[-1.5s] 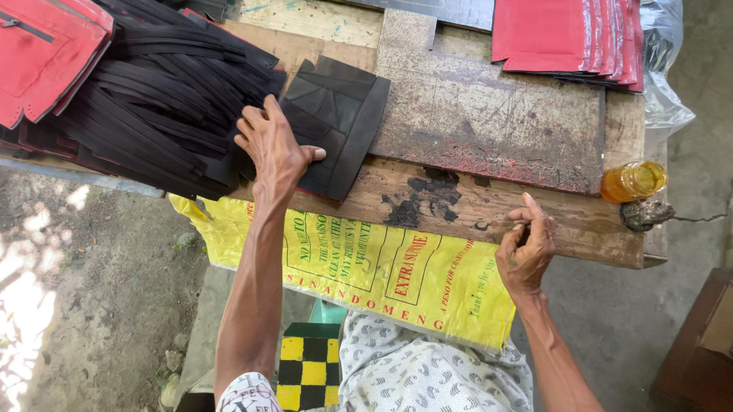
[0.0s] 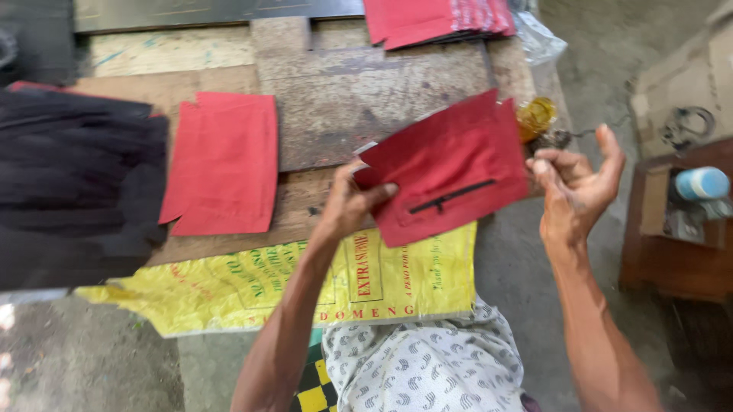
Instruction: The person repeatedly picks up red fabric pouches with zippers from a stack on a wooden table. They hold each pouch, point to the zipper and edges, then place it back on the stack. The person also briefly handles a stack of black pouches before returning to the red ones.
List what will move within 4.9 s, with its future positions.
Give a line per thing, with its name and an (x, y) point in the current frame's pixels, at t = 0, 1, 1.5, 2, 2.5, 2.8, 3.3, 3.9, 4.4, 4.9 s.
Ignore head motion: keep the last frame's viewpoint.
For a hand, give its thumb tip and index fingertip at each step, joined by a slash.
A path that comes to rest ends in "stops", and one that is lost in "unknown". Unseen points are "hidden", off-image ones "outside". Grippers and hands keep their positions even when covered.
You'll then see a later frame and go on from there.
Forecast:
red fabric pouch panel with black zipper: (444, 169) (433, 155) (435, 161) stops
left hand: (394, 189)/(394, 172) (394, 166)/(391, 155) (399, 167)/(401, 151) stops
right hand: (542, 161)/(597, 127) (567, 132)/(537, 113) (572, 132)/(542, 107) (575, 137)/(543, 118) (519, 211)/(520, 185) (493, 252)/(505, 198) (488, 252)/(501, 198) (471, 257)/(452, 210) (518, 232)/(499, 192) (522, 226)/(502, 189)

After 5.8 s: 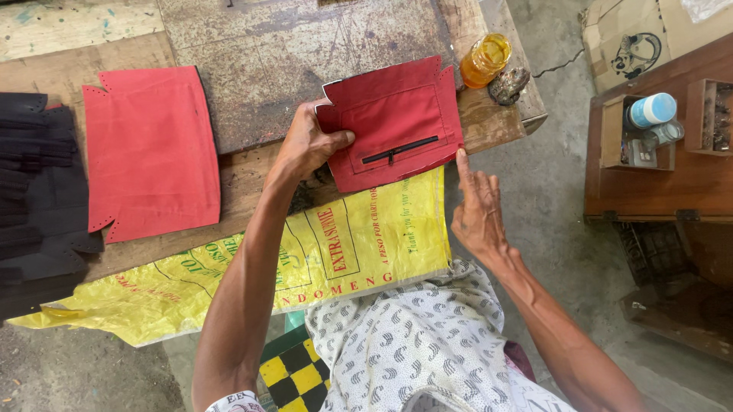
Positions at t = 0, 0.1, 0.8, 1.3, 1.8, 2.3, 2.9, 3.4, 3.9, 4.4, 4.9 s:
left hand: (354, 135)/(356, 117) (355, 137)/(356, 121) (355, 136)/(355, 123) (354, 137)/(356, 121) (356, 136)/(356, 120) (350, 141)/(354, 126) (355, 142)/(338, 81) (352, 147)/(344, 98) (357, 153)/(345, 102) stops
right hand: (469, 204)/(465, 154) (460, 204)/(453, 159) (449, 211)/(427, 171) (490, 191)/(467, 148) (514, 120)/(508, 68) (521, 88)/(494, 57) (547, 83)/(509, 95) (429, 229)/(426, 173) (408, 244)/(407, 182) (394, 254)/(376, 191) (389, 255)/(361, 197)

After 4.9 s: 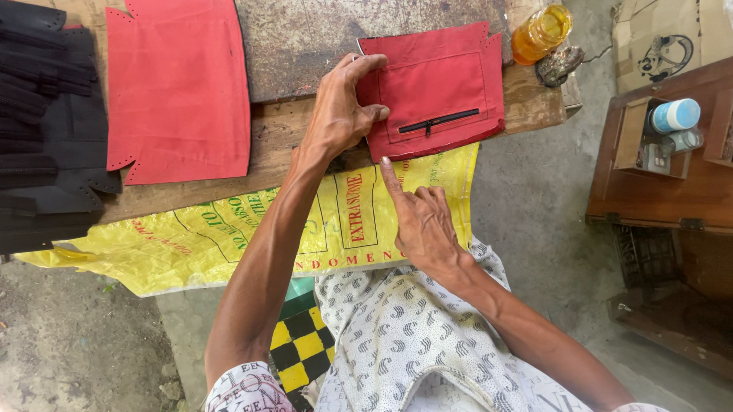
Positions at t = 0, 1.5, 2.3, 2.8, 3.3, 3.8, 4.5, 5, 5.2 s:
red fabric pouch panel with black zipper: (433, 93) (434, 92) (434, 92) (434, 93) (433, 93) (434, 90) (440, 88) (439, 88) (451, 94)
left hand: (388, 114)/(386, 56) (387, 115)/(384, 58) (388, 115)/(386, 60) (387, 116)/(385, 60) (386, 115)/(384, 58) (386, 116)/(385, 60) (387, 114)/(386, 59) (392, 53)/(389, 32) (405, 60)/(428, 38)
right hand: (409, 225)/(392, 159) (466, 206)/(453, 150) (410, 203)/(381, 157) (433, 218)/(429, 156) (440, 215)/(414, 156) (512, 171)/(501, 130) (496, 195)/(490, 136) (546, 156)/(551, 108) (553, 151)/(572, 103)

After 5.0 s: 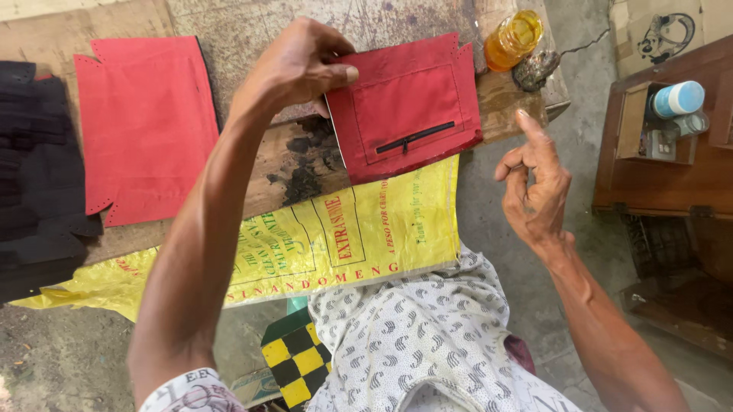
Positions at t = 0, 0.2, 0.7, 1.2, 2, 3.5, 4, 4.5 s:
red fabric pouch panel with black zipper: (403, 108) (412, 115) outside outside outside stops
plain red fabric pouch panel: (147, 128) (147, 128) (147, 128) (147, 128) (147, 128) (362, 103) (414, 83) (399, 89)
left hand: (356, 74)/(354, 52) (368, 81)/(389, 57) outside outside (244, 3)/outside (320, 85)/(319, 41) (354, 97)/(356, 55) (349, 104)/(351, 72)
right hand: (523, 166)/(521, 118) (530, 160)/(542, 111) (501, 130)/(519, 81) (485, 122)/(494, 76) (479, 127)/(481, 85) (433, 109)/(480, 52) (498, 84)/(535, 18) (539, 69)/(515, 36)

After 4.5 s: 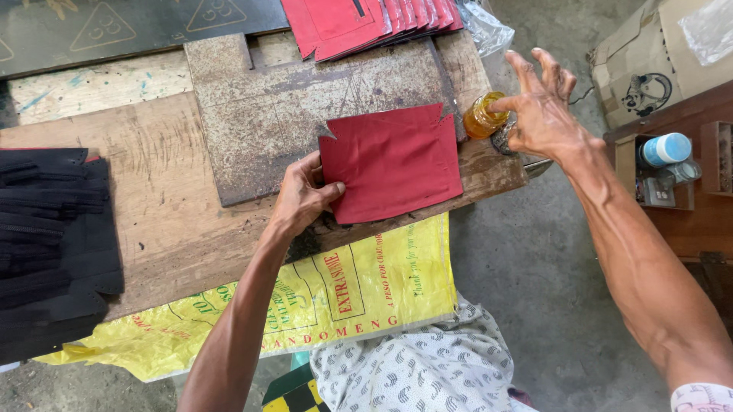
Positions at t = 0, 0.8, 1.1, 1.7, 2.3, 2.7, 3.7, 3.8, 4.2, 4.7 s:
plain red fabric pouch panel: (392, 164) (402, 178) stops
left hand: (342, 186)/(344, 158) (361, 208)/(362, 164) (360, 211)/(363, 165) (361, 217)/(364, 169) stops
right hand: (519, 142)/(493, 115) (535, 144)/(506, 134) (586, 149)/(594, 147) (466, 264)/(479, 204) (463, 268)/(461, 211) (451, 272)/(418, 235) (451, 266)/(422, 235) (478, 249)/(451, 223) (501, 236)/(475, 200) (505, 235)/(476, 204)

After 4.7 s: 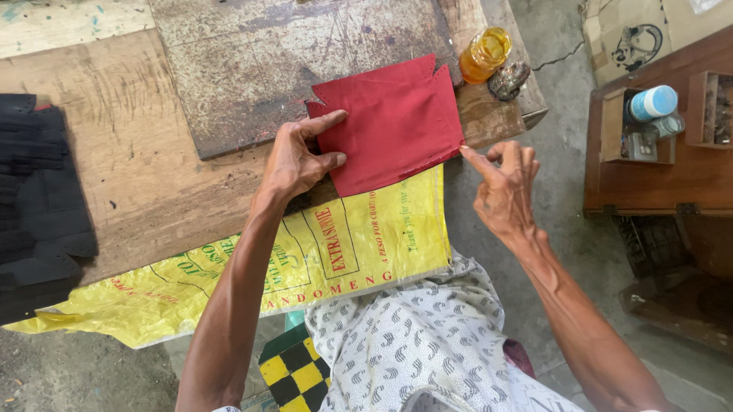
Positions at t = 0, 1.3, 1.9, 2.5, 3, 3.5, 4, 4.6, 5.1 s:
right hand: (493, 184)/(466, 151) (523, 75)/(501, 70) (522, 74)/(505, 61) (518, 58)/(517, 58) (410, 241)/(427, 178) (390, 252)/(409, 185) (382, 251)/(395, 190) (485, 149)/(470, 130) (526, 85)/(494, 52)

